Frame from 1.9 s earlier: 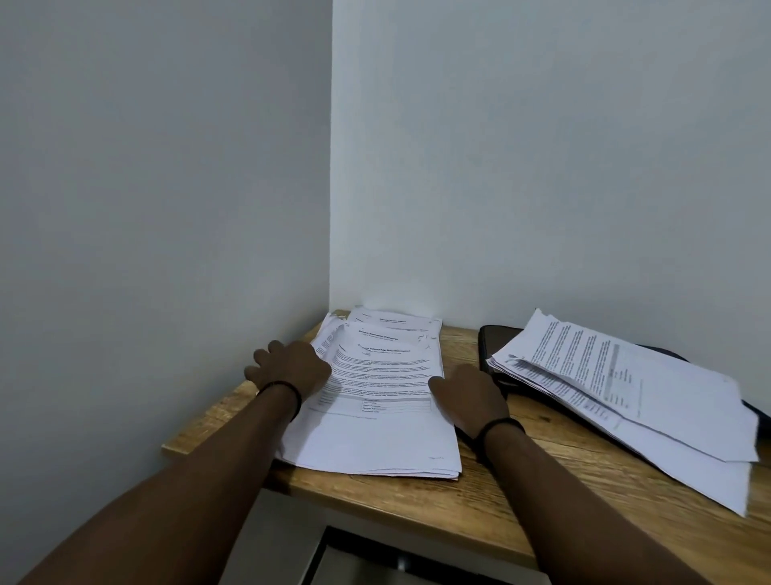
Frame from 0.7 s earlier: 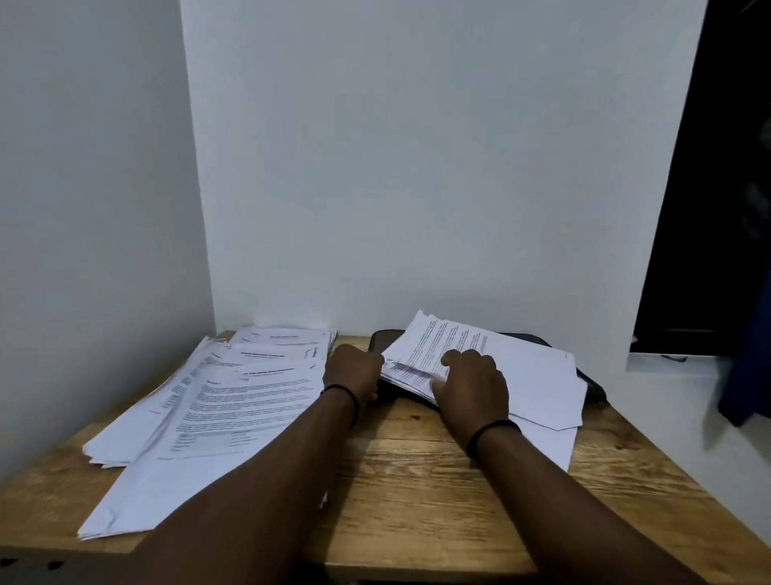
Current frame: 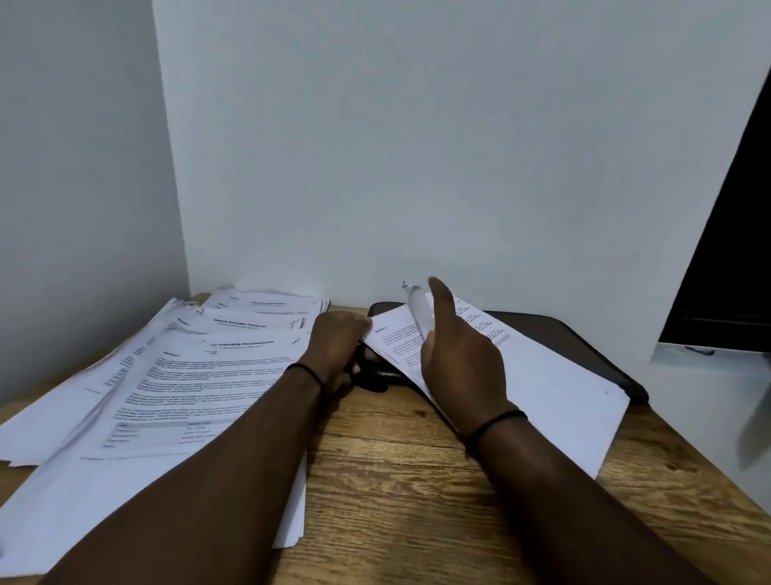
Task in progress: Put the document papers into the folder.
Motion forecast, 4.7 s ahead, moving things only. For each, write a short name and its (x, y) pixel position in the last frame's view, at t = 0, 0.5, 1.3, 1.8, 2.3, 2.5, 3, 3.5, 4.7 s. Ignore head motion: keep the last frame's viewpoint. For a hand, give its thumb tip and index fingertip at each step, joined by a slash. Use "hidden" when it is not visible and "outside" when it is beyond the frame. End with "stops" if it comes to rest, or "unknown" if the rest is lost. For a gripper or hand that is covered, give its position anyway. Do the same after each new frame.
left hand: (366, 329)/(374, 336) (370, 313)/(375, 331) (370, 322)/(377, 315) (382, 307)/(384, 335) (394, 349)/(397, 333) (390, 336)/(396, 332) (384, 327)/(396, 328) (378, 325)/(394, 327) (388, 328)/(395, 331)
right hand: (433, 330)/(429, 276) (384, 350)/(393, 339) (424, 329)/(423, 339) (405, 345)/(406, 350) (417, 338)/(418, 353) (416, 340)/(418, 353) (419, 339)/(421, 354) (417, 338)/(420, 352) (415, 338)/(413, 350)

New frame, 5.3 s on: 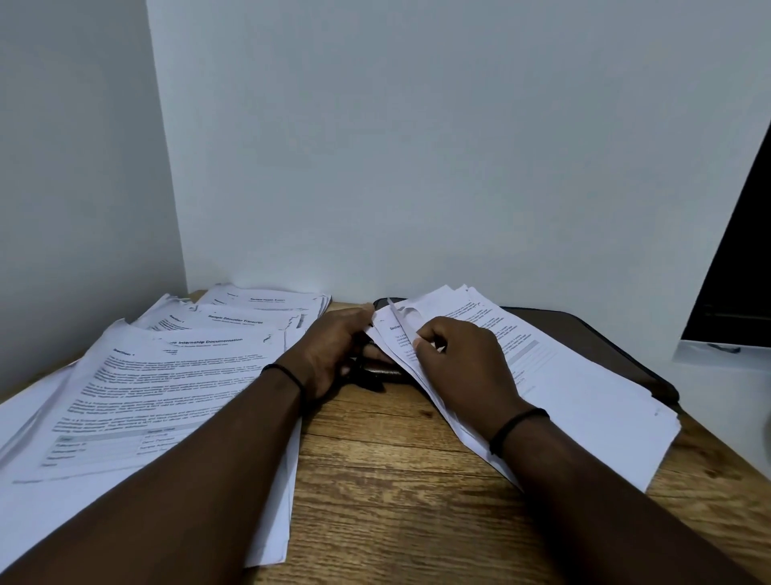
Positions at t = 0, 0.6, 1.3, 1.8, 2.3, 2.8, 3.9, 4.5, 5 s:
loose pile of printed papers: (530, 379) (529, 379) (532, 381) (534, 380) (536, 379) (544, 391) hidden hidden hidden
thin bunch of printed sheets: hidden hidden hidden hidden hidden (416, 333) (338, 250) (389, 152) (461, 267)
left hand: (380, 312)/(397, 320) (383, 300)/(393, 329) (370, 321)/(385, 329) (402, 341)/(401, 332) (406, 338)/(395, 320) (407, 327)/(408, 339) (223, 125)/(232, 174) (243, 45)/(276, 71) (363, 60)/(395, 137)
right hand: (419, 334)/(417, 345) (407, 338)/(414, 348) (415, 335)/(420, 349) (415, 334)/(420, 347) (422, 329)/(428, 344) (439, 333)/(427, 312) (408, 288)/(437, 250) (498, 136)/(491, 142) (521, 244)/(540, 217)

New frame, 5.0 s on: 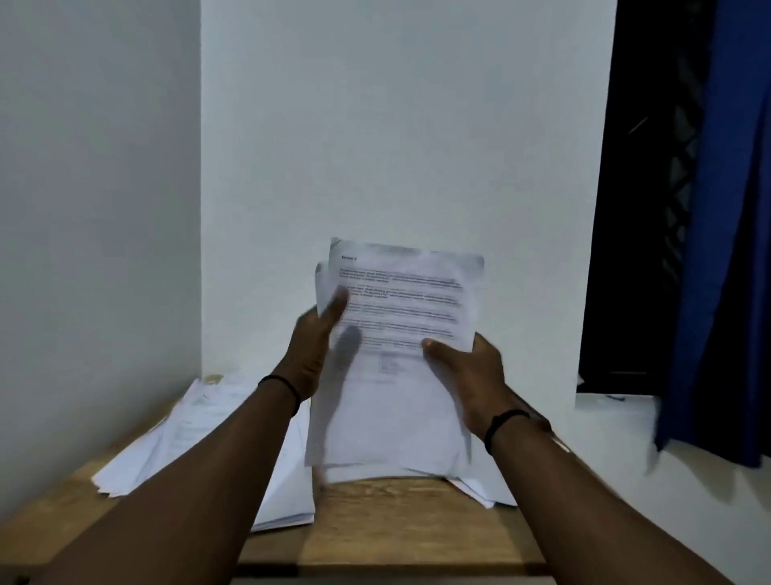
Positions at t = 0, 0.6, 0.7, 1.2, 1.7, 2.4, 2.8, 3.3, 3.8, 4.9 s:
stack of printed papers with title page: (259, 446) (259, 446) (259, 446) (217, 496) (204, 348) (315, 332) (339, 320) (322, 366) (230, 455) (259, 431)
loose pile of printed papers: (482, 476) (482, 476) (482, 476) (482, 476) (482, 476) (482, 476) (482, 476) (482, 476) (482, 476) (441, 402)
thin bunch of printed sheets: (395, 356) (343, 331) (307, 321) (273, 383) (331, 342) (394, 334) (429, 279) hidden hidden hidden
left hand: (351, 284)/(363, 297) (248, 342)/(246, 365) (208, 373)/(201, 379) (182, 470)/(159, 450) (179, 304)/(174, 310) (280, 317)/(278, 315) (313, 312)/(298, 296) (304, 343)/(300, 344) (189, 435)/(171, 420) (370, 393)/(365, 402)
right hand: (421, 344)/(432, 329) (369, 311)/(375, 313) (330, 301)/(337, 302) (304, 354)/(310, 344) (372, 310)/(373, 306) (407, 263)/(362, 278) (379, 309)/(390, 295) (357, 352)/(367, 347) (307, 430)/(312, 438) (408, 409)/(404, 411)

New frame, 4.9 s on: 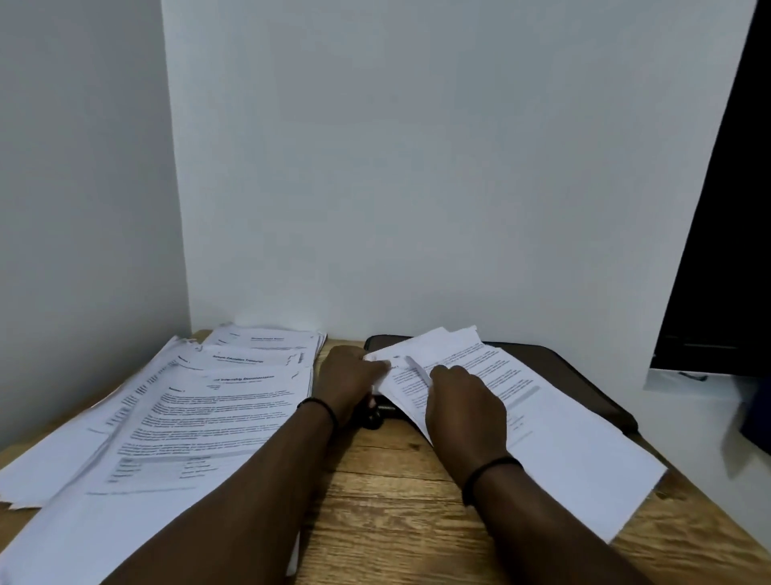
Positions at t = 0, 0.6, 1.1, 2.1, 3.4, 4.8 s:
loose pile of printed papers: (518, 416) (451, 399) (468, 403) (489, 410) (569, 505) (569, 505)
thin bunch of printed sheets: hidden hidden hidden (383, 371) (329, 282) (429, 264)
left hand: (389, 365)/(383, 376) (361, 353)/(363, 364) (351, 348)/(367, 362) (373, 371)/(371, 368) (265, 171)/(270, 190) (316, 136)/(333, 179)
right hand: (440, 390)/(434, 392) (406, 364)/(397, 349) (397, 369)/(401, 385) (412, 361)/(409, 335) (374, 260)/(403, 267) (529, 196)/(523, 215)

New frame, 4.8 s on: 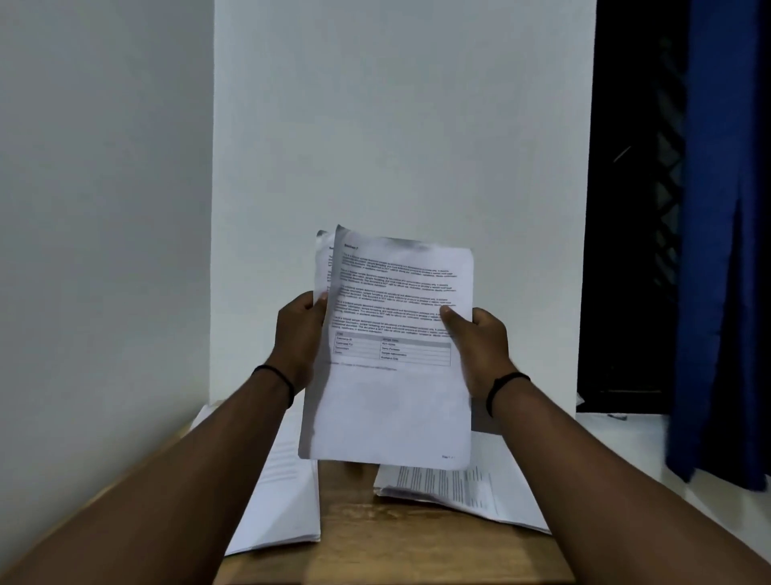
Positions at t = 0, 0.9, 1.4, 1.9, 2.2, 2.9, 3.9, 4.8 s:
stack of printed papers with title page: (277, 482) (277, 482) (254, 489) (255, 434) (289, 352) (313, 366) (250, 491) (229, 488)
loose pile of printed papers: (488, 485) (488, 485) (488, 485) (488, 485) (488, 485) (488, 485) (488, 485) (471, 472)
thin bunch of printed sheets: (392, 347) (379, 399) (313, 368) (370, 348) (396, 346) (393, 333) hidden hidden
left hand: (333, 289)/(341, 306) (315, 350)/(331, 381) (219, 500)/(180, 475) (226, 407)/(205, 410) (244, 349)/(247, 349) (287, 349)/(281, 337) (205, 445)/(191, 452) (382, 450)/(374, 466)
right hand: (438, 312)/(439, 319) (411, 382)/(412, 374) (355, 349)/(352, 352) (403, 354)/(404, 336) (414, 354)/(408, 334) (351, 347)/(362, 342) (321, 454)/(319, 460) (405, 462)/(435, 472)

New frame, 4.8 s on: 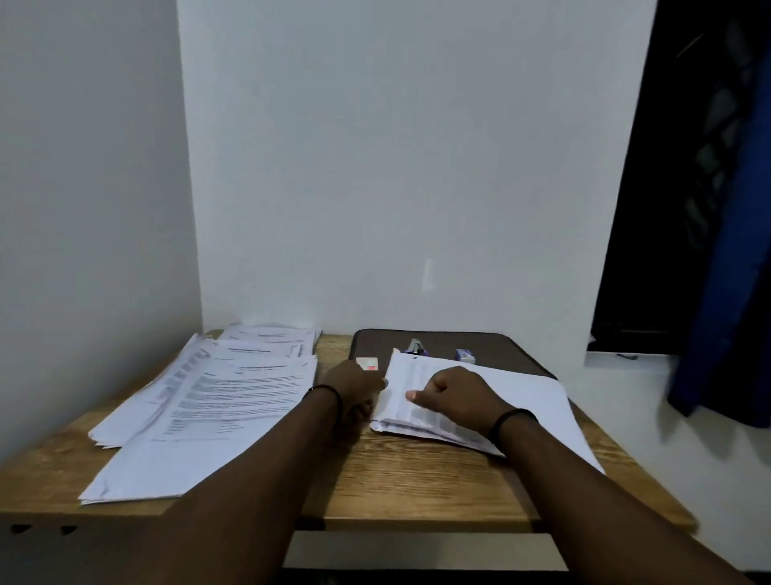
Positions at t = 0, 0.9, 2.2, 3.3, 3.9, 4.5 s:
loose pile of printed papers: (482, 408) (472, 368) (442, 364) (440, 368) (405, 354) (394, 335)
left hand: (382, 381)/(373, 397) (387, 307)/(406, 336) (377, 340)/(395, 345) (381, 348)/(395, 342) (357, 322)/(364, 320) (316, 322)/(325, 326)
right hand: (407, 395)/(439, 405) (415, 350)/(418, 358) (390, 341)/(405, 361) (400, 343)/(389, 339) (430, 327)/(453, 326) (472, 341)/(460, 341)

